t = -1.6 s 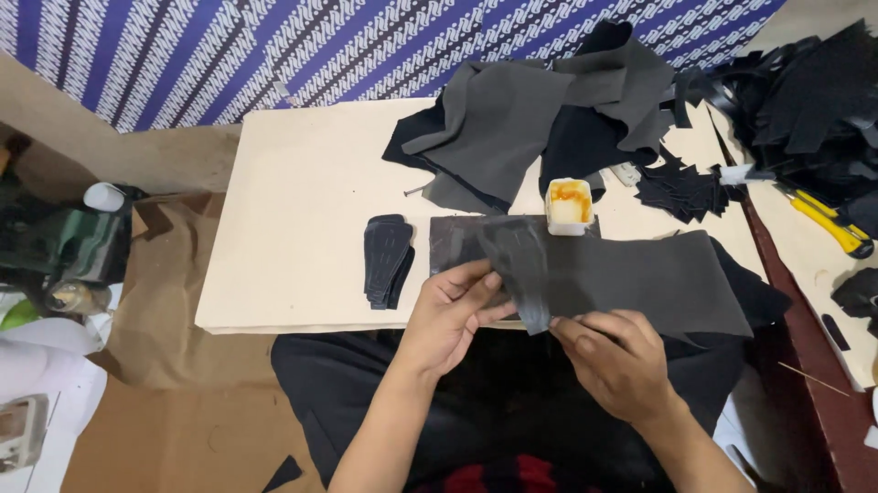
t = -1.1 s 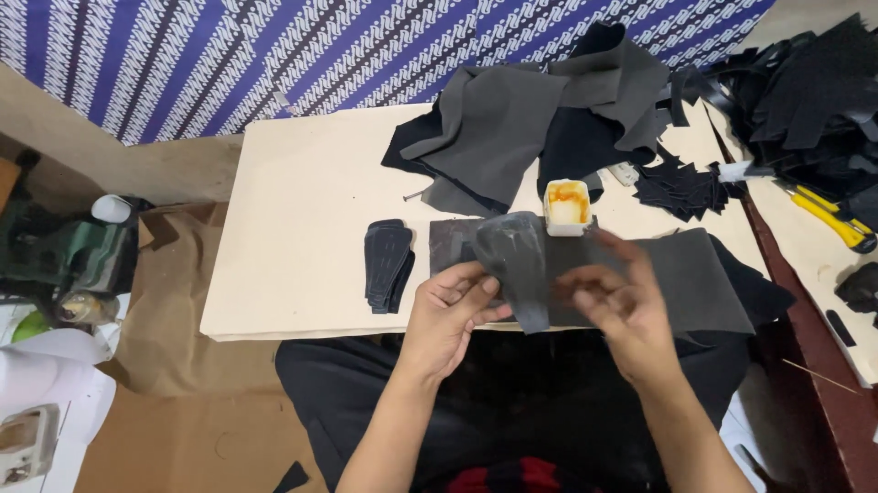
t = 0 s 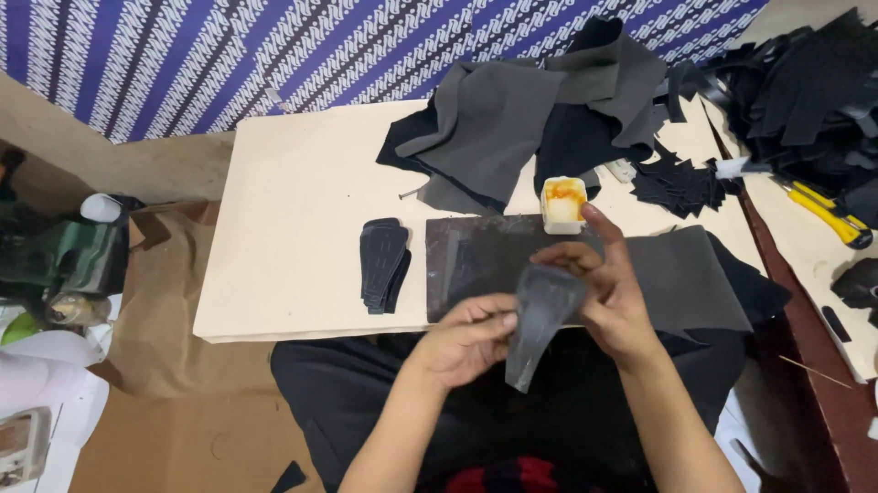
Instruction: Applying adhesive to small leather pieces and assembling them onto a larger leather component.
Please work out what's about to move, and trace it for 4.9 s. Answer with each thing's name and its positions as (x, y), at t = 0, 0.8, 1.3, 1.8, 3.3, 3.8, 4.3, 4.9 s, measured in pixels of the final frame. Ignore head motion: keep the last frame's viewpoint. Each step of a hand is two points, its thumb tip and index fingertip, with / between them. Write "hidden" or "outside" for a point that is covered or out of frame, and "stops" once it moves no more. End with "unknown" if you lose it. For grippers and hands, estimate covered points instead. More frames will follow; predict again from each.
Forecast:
small tapered dark leather piece: (540, 318) (516, 275) (502, 272) (499, 269) (499, 266) hidden hidden (480, 274)
long gray leather strip: (656, 278) (656, 278) (656, 278) (656, 278) (656, 278) (656, 278) (656, 278) (585, 281)
black fabric sheet: (752, 285) (752, 285) (752, 285) (752, 285) (752, 285) (752, 285) (752, 285) (734, 266)
left hand: (517, 320)/(529, 305) (468, 313)/(481, 294) (481, 328)/(488, 306) (491, 328)/(495, 296) (515, 344)/(509, 306) (512, 346)/(506, 300) (458, 320)/(473, 307) (471, 279)/(443, 266)
right hand: (564, 305)/(589, 208) (536, 246)/(523, 192) (509, 240)/(493, 201) (511, 241)/(496, 202) (458, 308)/(469, 251) (450, 250)/(457, 200) (439, 269)/(457, 200) (711, 261)/(779, 250)

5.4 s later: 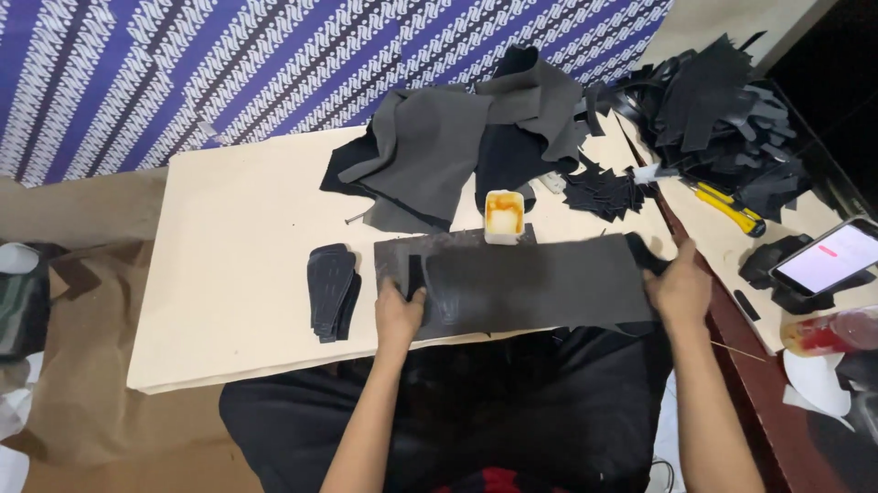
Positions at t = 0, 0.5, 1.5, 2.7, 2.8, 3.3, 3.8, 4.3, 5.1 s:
small tapered dark leather piece: (331, 285) (331, 285) (331, 285) (317, 258) (323, 259) (323, 272) (433, 335) (440, 344) (451, 376)
long gray leather strip: (532, 286) (501, 283) (472, 288) (484, 280) stops
black fabric sheet: (648, 256) (626, 208) (663, 245) stops
left hand: (424, 290)/(399, 283) (401, 299)/(372, 275) (462, 311)/(437, 274) (292, 263)/(300, 260) (305, 259)/(310, 260) (307, 265)/(308, 265) (423, 342)/(425, 309) (420, 310)/(420, 305) (435, 331)/(435, 337)
right hand: (647, 276)/(677, 254) (633, 244)/(666, 203) (485, 246)/(503, 214) (498, 244)/(512, 228) (498, 244)/(514, 236) (497, 251)/(515, 238) (465, 298)/(468, 249) (457, 342)/(485, 289) (459, 346)/(442, 320)

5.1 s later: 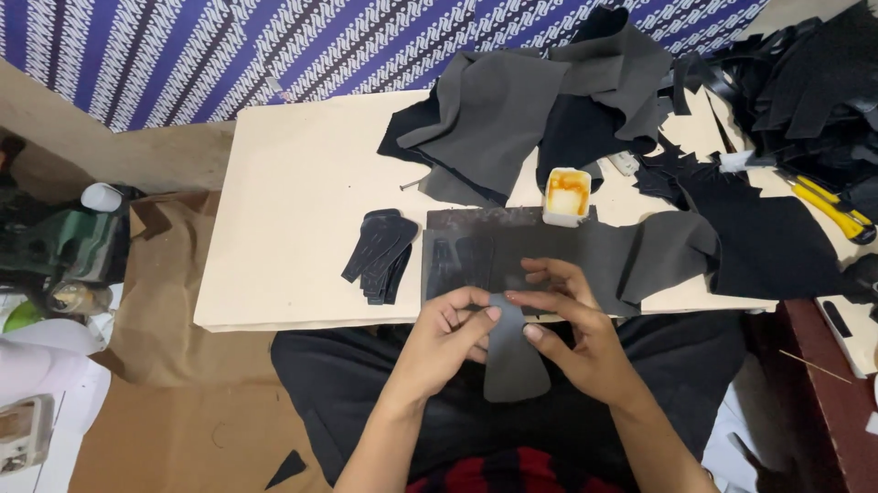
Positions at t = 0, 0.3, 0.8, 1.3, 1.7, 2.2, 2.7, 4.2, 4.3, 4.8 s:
small tapered dark leather piece: (512, 356) (511, 351) (508, 347) (493, 324) (483, 295) (534, 287) (506, 368) (498, 313) (497, 308) (526, 355)
left hand: (498, 309)/(497, 314) (488, 295)/(485, 309) (512, 335)/(526, 331) (491, 306)/(507, 304) (476, 287)/(476, 264) (454, 330)/(446, 275) (521, 352)/(520, 347) (495, 277)/(489, 286) (489, 276)/(479, 286) (537, 325)/(541, 319)
right hand: (525, 327)/(509, 298) (531, 341)/(515, 323) (534, 346)/(520, 306) (548, 360)/(526, 332) (529, 377)/(516, 334) (564, 314)/(624, 237) (552, 352)/(519, 330) (532, 361)/(537, 377) (532, 364)/(539, 383) (540, 325)/(551, 241)

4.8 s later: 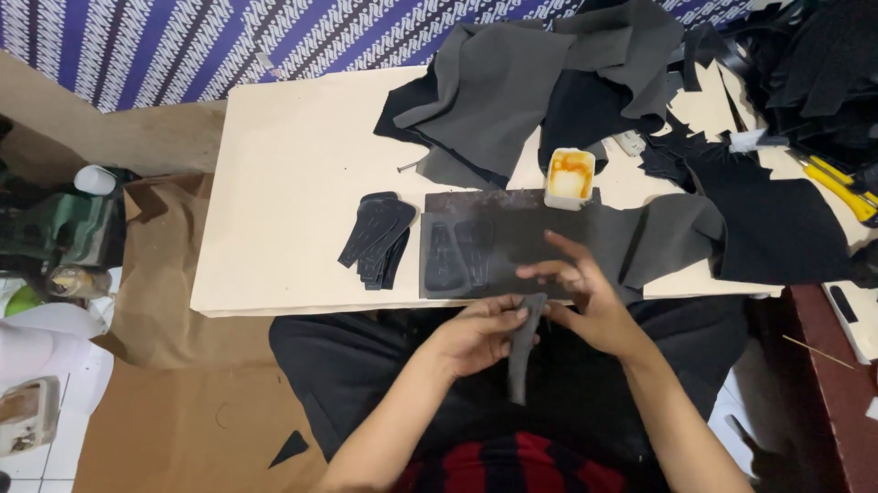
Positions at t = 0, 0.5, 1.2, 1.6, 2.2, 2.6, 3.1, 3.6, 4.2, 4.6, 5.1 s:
small tapered dark leather piece: (524, 342) (505, 325) (528, 257) (504, 256) (502, 252) (503, 254) (497, 254) stops
long gray leather strip: (583, 237) (583, 237) (583, 237) (583, 237) (583, 237) (583, 237) (583, 237) (583, 237) (583, 237) (549, 240) (570, 256)
left hand: (535, 313)/(540, 306) (519, 299)/(511, 281) (446, 283)/(457, 275) (470, 298)/(479, 285) (479, 308)/(494, 284) (485, 312)/(499, 287) (515, 312)/(513, 282) (518, 329)/(512, 292) (441, 291)/(455, 289) (448, 274)/(412, 253) (438, 258)/(420, 263)
right hand: (538, 312)/(551, 226) (536, 327)/(519, 293) (541, 262)/(570, 198) (517, 264)/(548, 213) (518, 259)/(543, 210) (519, 262)/(541, 210) (523, 280)/(504, 237) (460, 256)/(461, 205) (445, 259)/(456, 194) (534, 232)/(589, 190) (699, 239)/(769, 172)

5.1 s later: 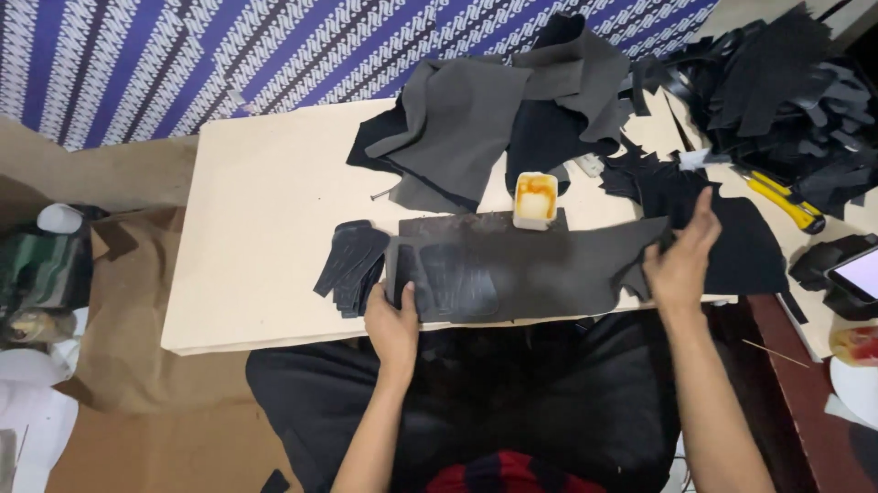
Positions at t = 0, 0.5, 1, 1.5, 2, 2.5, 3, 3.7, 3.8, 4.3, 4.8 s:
small tapered dark leather piece: (351, 260) (351, 260) (351, 260) (362, 242) (353, 253) (436, 293) (454, 305) (478, 364) (481, 364) (480, 377) (482, 370)
long gray leather strip: (532, 274) (522, 279) (510, 276) (502, 274) stops
left hand: (412, 282)/(395, 287) (495, 291)/(478, 259) (497, 286)/(468, 245) (368, 241)/(354, 219) (346, 237)/(346, 237) (424, 313)/(430, 284) (431, 283)/(432, 274) (466, 321)/(464, 329) (467, 322)/(465, 327) (470, 333)/(470, 335) (473, 341)/(481, 347)
right hand: (657, 251)/(710, 188) (587, 255)/(613, 223) (525, 241)/(552, 208) (503, 222)/(524, 210) (537, 222)/(547, 219) (531, 247)/(542, 194) (473, 325)/(518, 241) (492, 337)/(517, 259) (495, 337)/(518, 261) (521, 356)/(508, 321) (502, 355)/(490, 324)

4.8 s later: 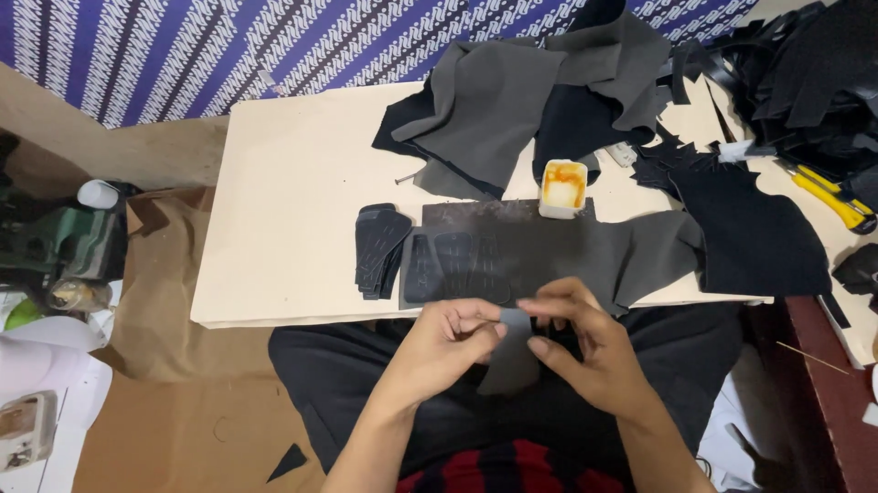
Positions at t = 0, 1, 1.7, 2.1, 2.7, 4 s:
small tapered dark leather piece: (510, 356) (503, 382) (496, 334) (499, 331) (508, 301) (492, 298)
left hand: (503, 327)/(511, 333) (508, 344)/(507, 328) (492, 321)/(508, 307) (493, 314)/(509, 303) (465, 283)/(482, 295) (455, 274)/(471, 278)
right hand: (532, 342)/(522, 310) (553, 334)/(542, 328) (539, 325)/(521, 295) (527, 328)/(507, 308) (535, 320)/(557, 244) (548, 375)/(544, 323)

